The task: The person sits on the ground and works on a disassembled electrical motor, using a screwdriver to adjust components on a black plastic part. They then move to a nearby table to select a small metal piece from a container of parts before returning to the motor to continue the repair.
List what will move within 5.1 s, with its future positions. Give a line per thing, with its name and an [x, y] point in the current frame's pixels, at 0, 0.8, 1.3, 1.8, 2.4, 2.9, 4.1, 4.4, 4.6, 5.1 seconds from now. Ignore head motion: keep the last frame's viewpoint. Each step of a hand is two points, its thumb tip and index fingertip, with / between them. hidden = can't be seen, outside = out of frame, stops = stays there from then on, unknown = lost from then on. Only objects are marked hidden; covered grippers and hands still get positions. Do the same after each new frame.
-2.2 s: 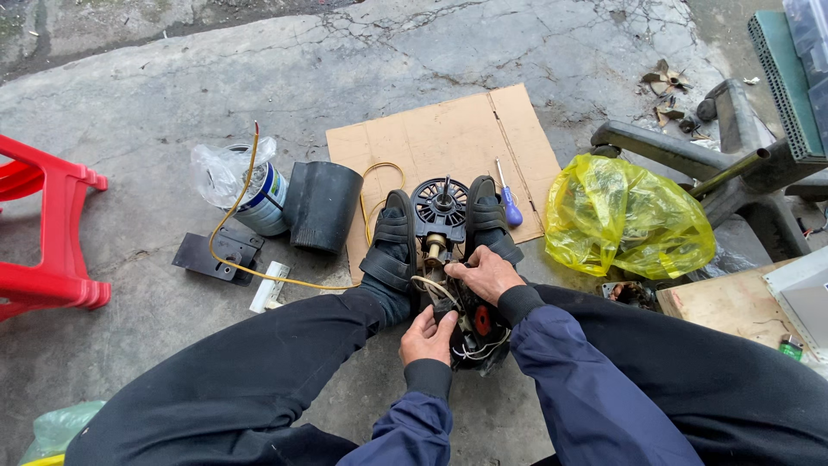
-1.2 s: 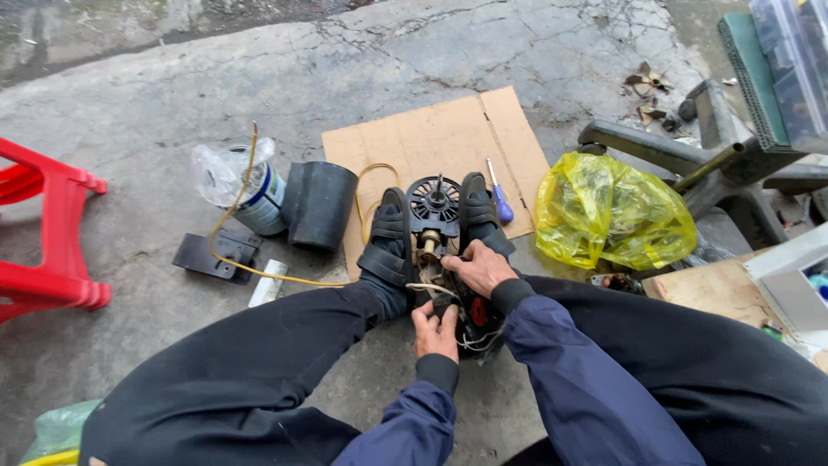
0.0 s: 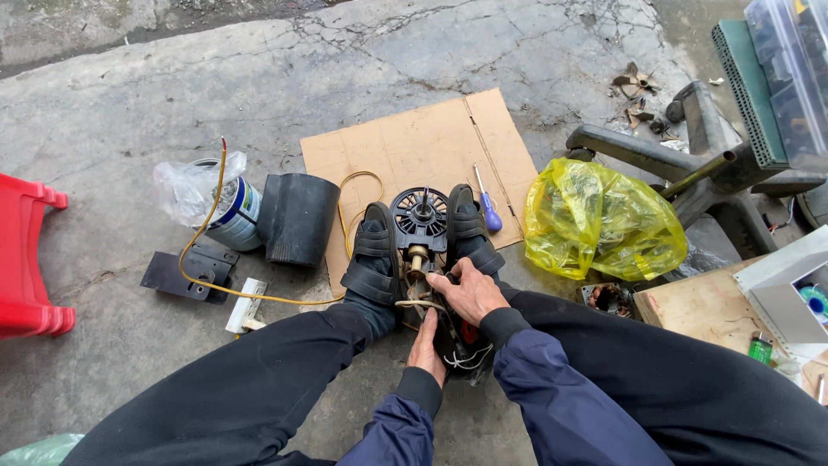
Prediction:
black plastic fan housing with red dial: [461, 337] [450, 319] [450, 318] [450, 322] [447, 316] [444, 314] [449, 314] [452, 319] stops
left hand: [431, 312]/[431, 310] [437, 307]/[442, 310] [437, 306]/[443, 308] [431, 320]/[435, 339] [463, 357]/[443, 356] [462, 361]/[439, 349] [422, 318]/[432, 316] [427, 327]/[433, 329] [414, 310]/[414, 326] [453, 304]/[437, 311]
right hand: [429, 276]/[454, 279] [432, 345]/[459, 283] [434, 343]/[461, 284] [434, 347]/[459, 287] [431, 339]/[460, 290] [433, 337]/[458, 298] [429, 311]/[462, 297] [441, 354]/[462, 290] [442, 361]/[467, 293] [440, 367]/[469, 302]

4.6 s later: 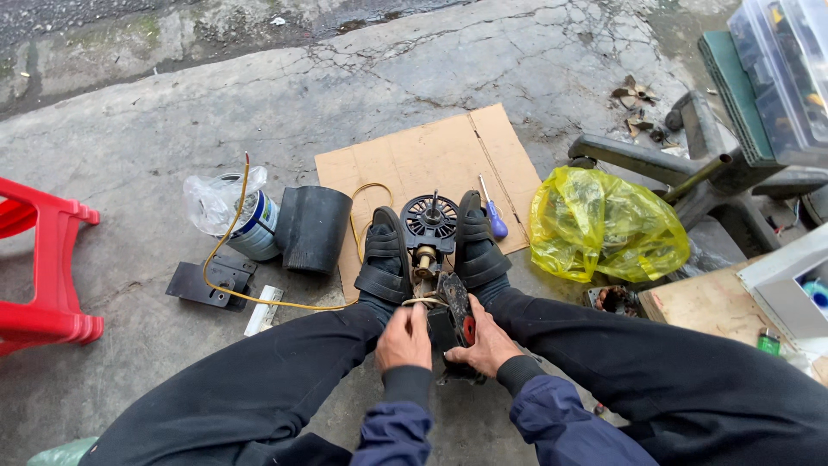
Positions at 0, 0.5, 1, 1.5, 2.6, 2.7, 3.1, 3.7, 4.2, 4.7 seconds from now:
electric fan motor with round black plate: [430, 224] [430, 224] [430, 224] [430, 224] [430, 224] [430, 224] [430, 224] [403, 238] [394, 243] [385, 243]
left hand: [419, 307]/[419, 324] [456, 301]/[441, 309] [454, 301]/[440, 313] [455, 301]/[440, 314] [456, 301]/[442, 309] [457, 301]/[442, 310] [456, 301]/[444, 314] [426, 312]/[414, 329] [429, 312]/[422, 328] [416, 307]/[408, 311]
right hand: [447, 357]/[471, 292] [445, 364]/[472, 302] [452, 365]/[465, 319] [476, 359]/[482, 365] [434, 359]/[479, 323] [438, 355]/[476, 325] [443, 365]/[474, 324] [459, 370]/[467, 358] [479, 353]/[475, 355] [470, 349]/[462, 357]

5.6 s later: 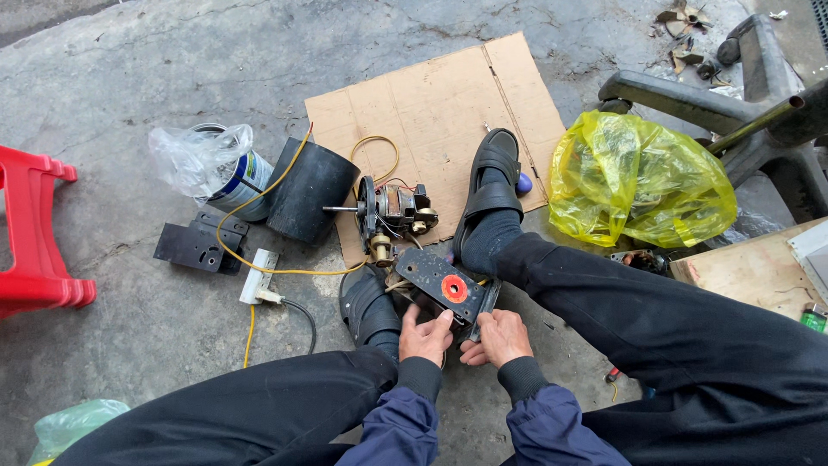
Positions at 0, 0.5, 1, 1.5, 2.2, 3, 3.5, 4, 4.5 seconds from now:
black plastic fan housing with red dial: [446, 289] [444, 290] [442, 296] [437, 305] [433, 310] [414, 326] [416, 321] stops
left hand: [454, 311]/[417, 308] [445, 292]/[415, 285] [442, 296]/[420, 285] [432, 306]/[410, 290] [429, 307]/[409, 298] [415, 297]/[367, 316] [404, 302]/[402, 299] [409, 304]/[405, 297] [413, 304]/[405, 300]
right hand: [476, 321]/[468, 333] [479, 327]/[479, 332] [470, 330]/[466, 338] [475, 294]/[478, 300] [472, 282]/[473, 289] [446, 309]/[455, 320] [453, 309]/[446, 300] [456, 300]/[453, 313] [463, 305]/[460, 317]

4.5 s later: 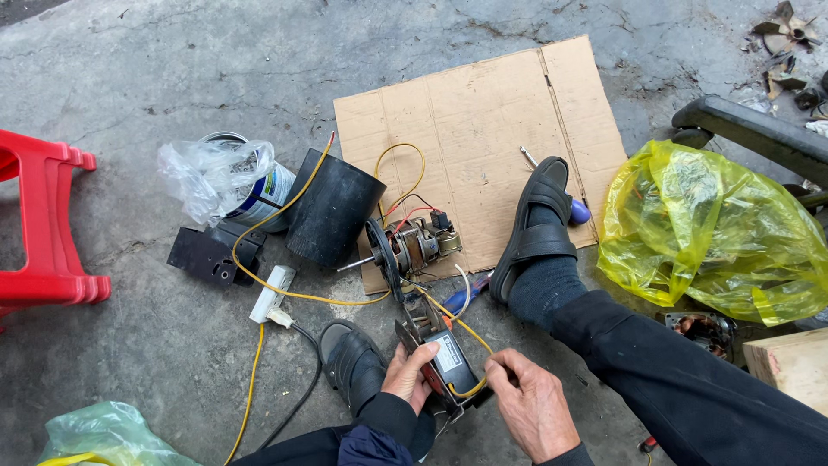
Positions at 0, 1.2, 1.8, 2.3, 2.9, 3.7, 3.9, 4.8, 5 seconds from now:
black plastic fan housing with red dial: [439, 356] [476, 340] [465, 332] [455, 312] [452, 329] [448, 340] [448, 341] [459, 301] [461, 293]
electric fan motor with round black plate: [411, 246] [430, 223] [454, 205] [414, 203] stops
left hand: [434, 346]/[425, 335] [455, 324]/[443, 343] [447, 317]/[430, 310] [434, 310]/[420, 296] [425, 324]/[415, 301] [426, 319]/[421, 317] [430, 317]/[424, 317] [437, 293]/[422, 286] [440, 288]/[427, 283]
right hand: [492, 368]/[488, 381] [496, 358]/[527, 328] [494, 383]/[498, 336] [487, 305]/[469, 288] [414, 280]/[412, 278] [391, 299]/[411, 281] [390, 303]/[408, 284] [407, 276]/[416, 243] [419, 263]/[433, 230]

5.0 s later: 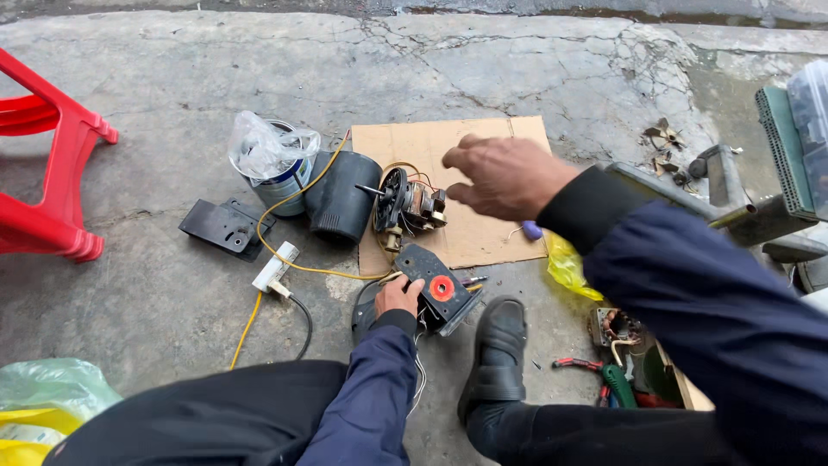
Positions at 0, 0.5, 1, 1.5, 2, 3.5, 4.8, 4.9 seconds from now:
black plastic fan housing with red dial: [437, 287] [434, 287] [433, 297] [428, 303] [424, 295] [436, 295] stops
left hand: [422, 279]/[409, 279] [419, 298]/[400, 286] [426, 313]/[403, 291] [425, 310]/[409, 292] [417, 304]/[400, 288] [428, 301]/[411, 275] stops
right hand: [446, 191]/[454, 176] [391, 246]/[387, 231] [391, 269]/[395, 243] [401, 268]/[404, 250] [422, 267]/[400, 241] [403, 241]/[409, 250] stops

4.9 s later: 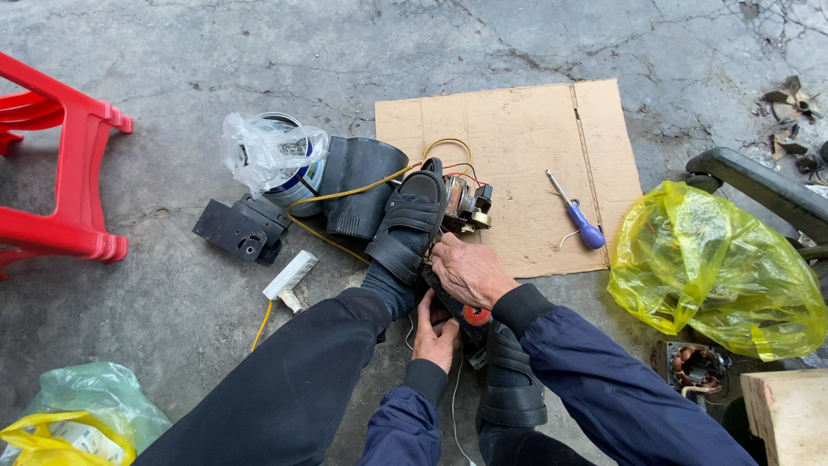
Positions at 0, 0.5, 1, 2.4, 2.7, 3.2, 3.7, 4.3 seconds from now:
black plastic fan housing with red dial: [470, 318] [469, 318] [468, 316] [459, 299] stops
left hand: [457, 320]/[436, 289] [455, 324]/[438, 295] [443, 318]/[435, 292] [452, 306]/[436, 293] [455, 305]/[438, 289] [457, 303]/[439, 286] [460, 301]/[438, 286] [460, 322]/[457, 328]
right hand: [432, 259]/[440, 266] [432, 259]/[439, 267] [434, 261]/[437, 264] [503, 266]/[493, 268] [494, 286]/[482, 282] [495, 290]/[484, 296] [509, 289]/[494, 285] [522, 315]/[513, 294]

